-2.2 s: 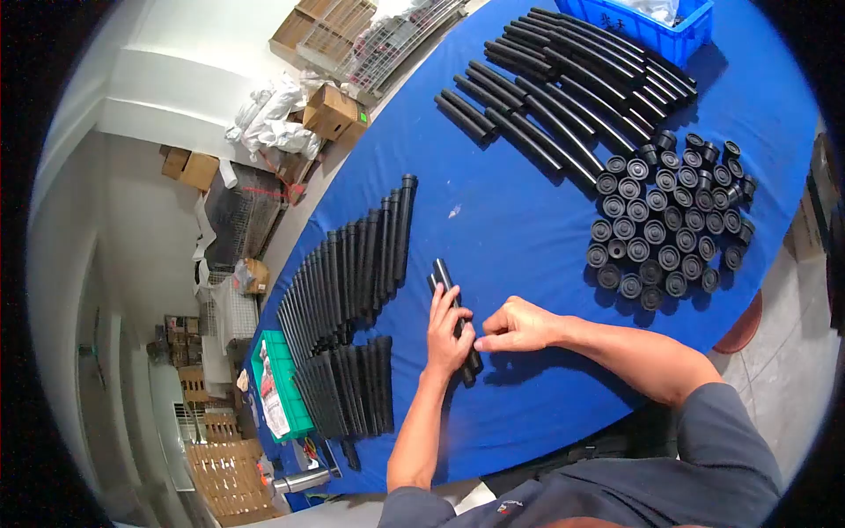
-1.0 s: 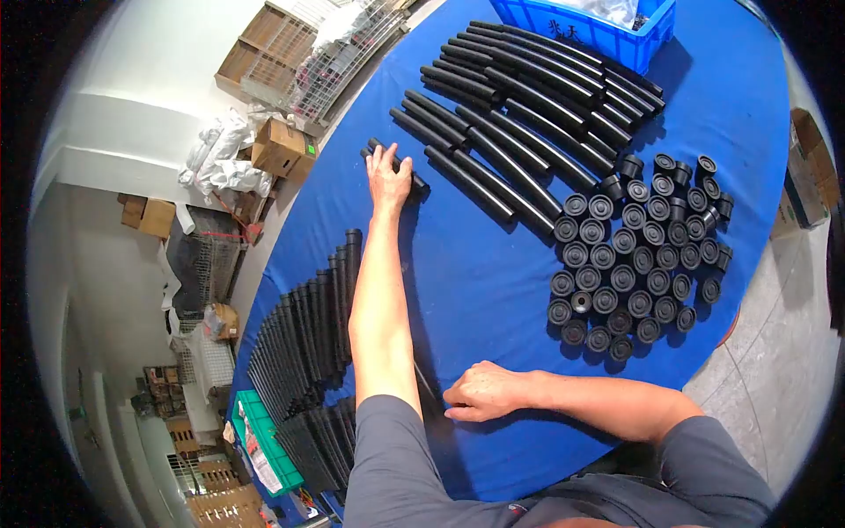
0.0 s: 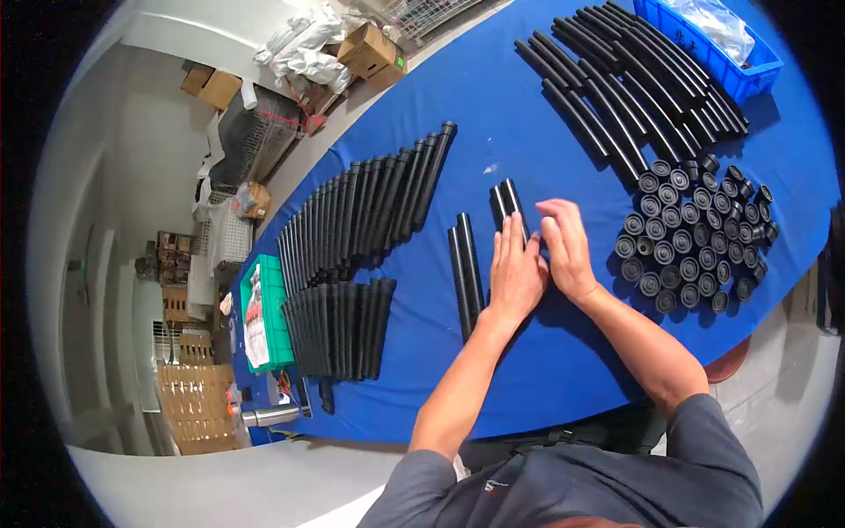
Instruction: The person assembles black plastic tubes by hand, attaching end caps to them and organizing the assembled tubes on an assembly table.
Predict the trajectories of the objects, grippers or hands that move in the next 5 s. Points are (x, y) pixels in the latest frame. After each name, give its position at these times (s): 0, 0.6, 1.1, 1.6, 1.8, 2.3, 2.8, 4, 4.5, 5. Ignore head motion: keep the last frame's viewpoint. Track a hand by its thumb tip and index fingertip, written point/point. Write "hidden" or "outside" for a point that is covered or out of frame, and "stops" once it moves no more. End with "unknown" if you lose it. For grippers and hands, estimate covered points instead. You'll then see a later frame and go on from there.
black plastic tube: (458, 282) (458, 286) (464, 310) hidden hidden hidden hidden (455, 311) (453, 322) (456, 324)
black plastic tube: (471, 271) (469, 274) (476, 301) hidden hidden hidden hidden (465, 307) stops
pair of black plastic tubes: (512, 231) (488, 260) (493, 293) (503, 303) (503, 303) (503, 303) (503, 303) (486, 292) (490, 300) (490, 300)
pair of black plastic tubes: (584, 123) (584, 123) (584, 123) (584, 123) (584, 127) (571, 144) (555, 138) (528, 280) (507, 295) (514, 298)
left hand: (535, 261)/(530, 239) (493, 257)/(478, 228) (489, 293)/(475, 263) (595, 158)/(594, 126) (612, 147)/(610, 122) (601, 160)/(585, 125) (577, 141)/(563, 116) (535, 301)/(526, 279) (487, 315)/(463, 285) (465, 235)/(447, 208)
right hand: (542, 226)/(539, 210) (512, 283)/(497, 258) (510, 296)/(511, 292) (519, 276)/(521, 272) (518, 278)/(518, 273) (517, 277)/(520, 273) (517, 273)/(520, 270) (529, 249)/(536, 241) (509, 293)/(507, 266) (518, 257)/(525, 255)

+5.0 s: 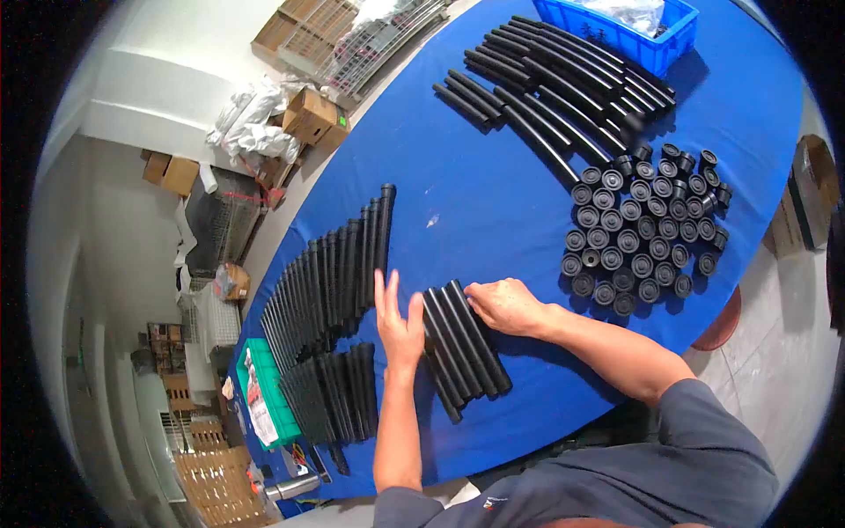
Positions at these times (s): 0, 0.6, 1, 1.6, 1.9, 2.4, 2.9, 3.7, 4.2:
bunch of three black tubes: (470, 99) (470, 99) (463, 103) (464, 171) (486, 231) (506, 314) (507, 334) (499, 336) (499, 336)
pair of black plastic tubes: (539, 140) (539, 140) (539, 140) (539, 140) (539, 140) (539, 140) (539, 140) (497, 161) (416, 226)
left hand: (416, 295)/(395, 273) (487, 85)/(482, 81) (478, 95)/(475, 92) (484, 165)/(480, 160) (525, 235)/(507, 208) (534, 335)/(528, 319) (425, 336)/(397, 324) (513, 156)/(467, 126) (429, 215)/(384, 178)
right hand: (471, 302)/(477, 297) (481, 311)/(481, 303) (481, 309)/(481, 302) (489, 257)/(493, 224) (500, 249)/(496, 220) (484, 270)/(492, 253) (484, 280)/(496, 270) (493, 284)/(494, 274) (495, 265)/(496, 258)

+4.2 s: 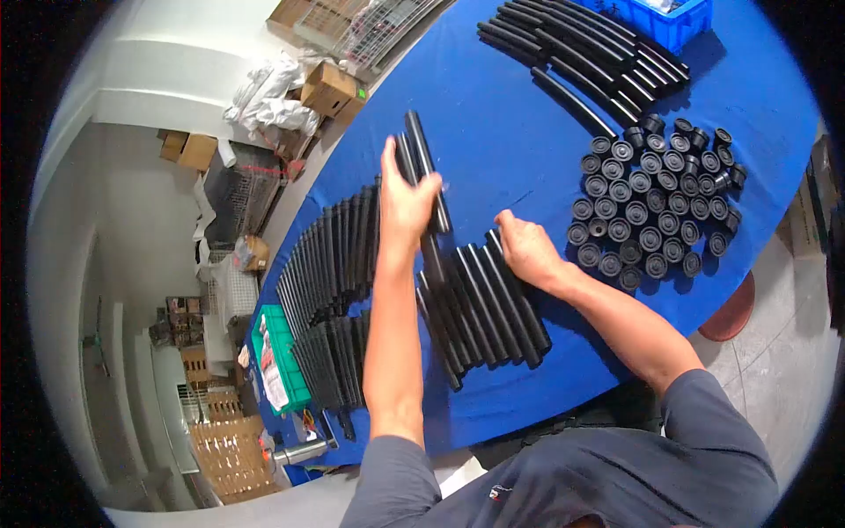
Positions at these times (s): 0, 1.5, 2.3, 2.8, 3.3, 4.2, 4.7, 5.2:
black plastic tube: (436, 341) (436, 341) (422, 360) (423, 380) (425, 379) (422, 379) (421, 379) (436, 409)
pair of black plastic tubes: (422, 189) (530, 286) stops
round black end cap: hidden hidden hidden (605, 321) (637, 314) (612, 342) (605, 347) (611, 341)
left hand: (435, 179)/(392, 143) (411, 328)/(408, 322) (426, 345)/(404, 329) (426, 360)/(402, 345) (428, 359)/(404, 347) (427, 360)/(407, 349) (429, 361)/(407, 350) (436, 391)/(433, 381)
right hand: (502, 230)/(504, 224) (508, 204)/(497, 211) (532, 372)/(524, 367) (562, 422)/(568, 408) (631, 306)/(636, 284) (615, 346)/(617, 322) (605, 361)/(613, 329) (534, 450)/(527, 426)

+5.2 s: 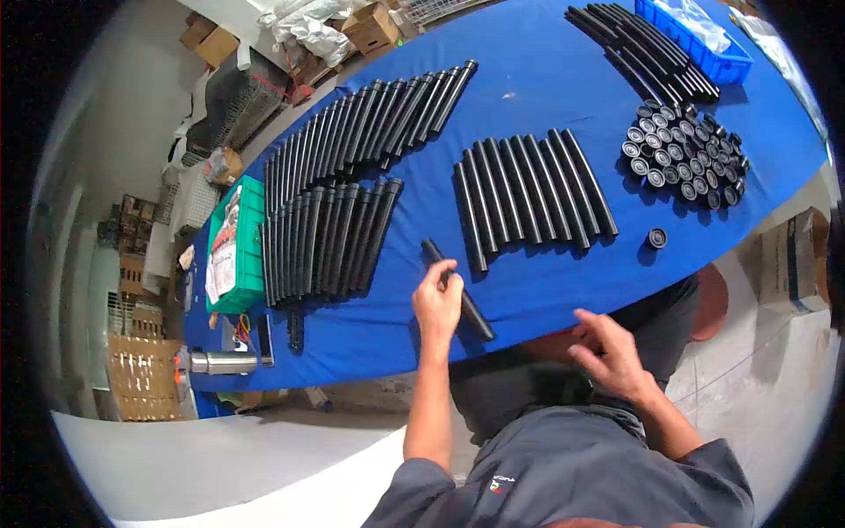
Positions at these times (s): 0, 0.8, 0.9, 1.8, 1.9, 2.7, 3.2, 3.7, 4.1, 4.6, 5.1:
black plastic tube: (458, 290) (548, 312) (549, 306) (548, 294) (550, 290) stops
left hand: (455, 275)/(452, 264) (522, 320)/(521, 292) (522, 317)/(523, 292) (495, 262)/(483, 240) (466, 199)/(452, 179) (426, 111)/(402, 98) (412, 115)/(399, 100) (409, 114)/(403, 103) (411, 119)/(402, 106) (416, 123)/(405, 109) (418, 124)/(403, 98)
right hand: (576, 352)/(579, 312) (562, 333)/(562, 299) (563, 327)/(563, 292) (572, 301)/(569, 283) (573, 296)/(570, 278) stops

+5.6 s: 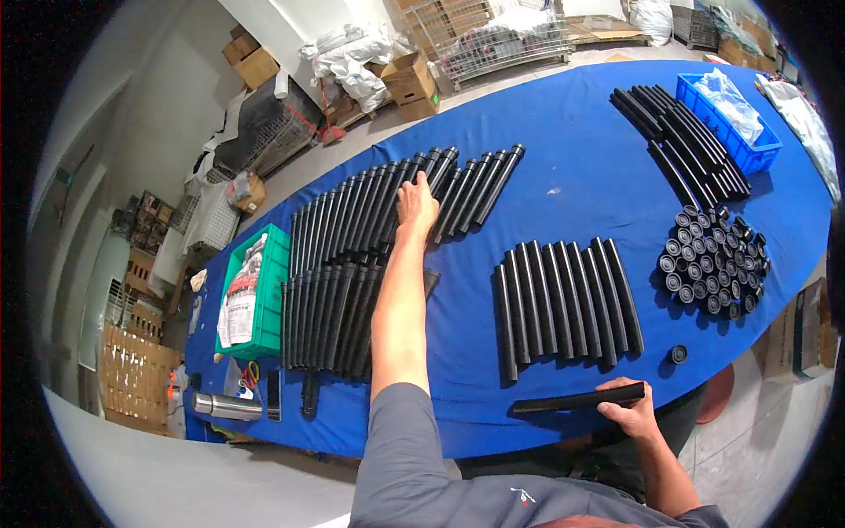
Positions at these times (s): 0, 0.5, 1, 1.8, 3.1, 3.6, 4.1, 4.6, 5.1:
black plastic tube: (580, 400) (580, 399) (581, 399) (580, 399) (572, 413) (570, 418) (546, 411) (566, 416) (570, 414)
black tube with end cap: (429, 186) (432, 190) (442, 196) (438, 203) (438, 203) (438, 203) (438, 203) (438, 203) hidden
left hand: (425, 199)/(420, 175) (429, 207)/(423, 183) (452, 205)/(434, 183) (519, 351)/(510, 329) (543, 429)/(547, 403) (534, 431)/(537, 416) (551, 428)/(549, 411) (552, 439)/(548, 438) (542, 422)/(542, 407)
right hand: (597, 410)/(600, 393) (599, 409)/(601, 392) (598, 407)/(600, 392) (598, 406)/(599, 391) (597, 423)/(594, 400) (598, 430)/(595, 405) (601, 435)/(597, 390) (591, 427)/(588, 406) (602, 427)/(594, 399)

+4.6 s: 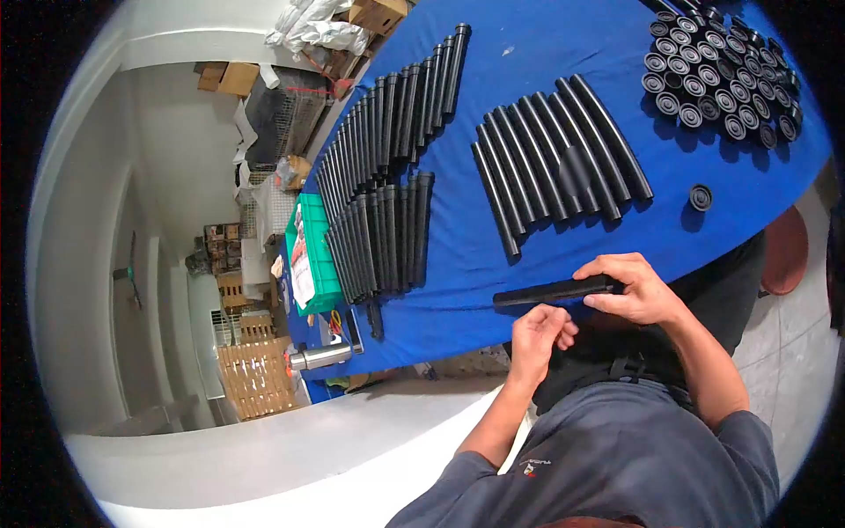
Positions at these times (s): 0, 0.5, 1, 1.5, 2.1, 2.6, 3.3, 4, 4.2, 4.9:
black plastic tube: (554, 290) (566, 288) (567, 289) (557, 283) (555, 275) (547, 273) (568, 283) (582, 282) (581, 284) (588, 309)
round black end cap: (700, 198) (700, 198) (700, 198) (700, 198) (700, 198) (700, 198) (700, 198) (701, 200) (694, 219) (653, 302)
left hand: (563, 318)/(564, 317) (549, 299)/(541, 282) (551, 302)/(546, 280) (438, 324)/(431, 317) (359, 328)/(340, 332) (358, 325)/(342, 326) (569, 300)/(559, 269) (578, 291)/(585, 265) (581, 294)/(583, 267) (591, 315)/(596, 291)
right hand: (589, 302)/(581, 277) (596, 302)/(577, 267) (594, 304)/(583, 271) (594, 291)/(590, 254) (588, 278)/(597, 233) (578, 275)/(579, 248) (578, 303)/(582, 262) (699, 228)/(704, 199) (704, 229)/(708, 220) (665, 322)/(646, 280)

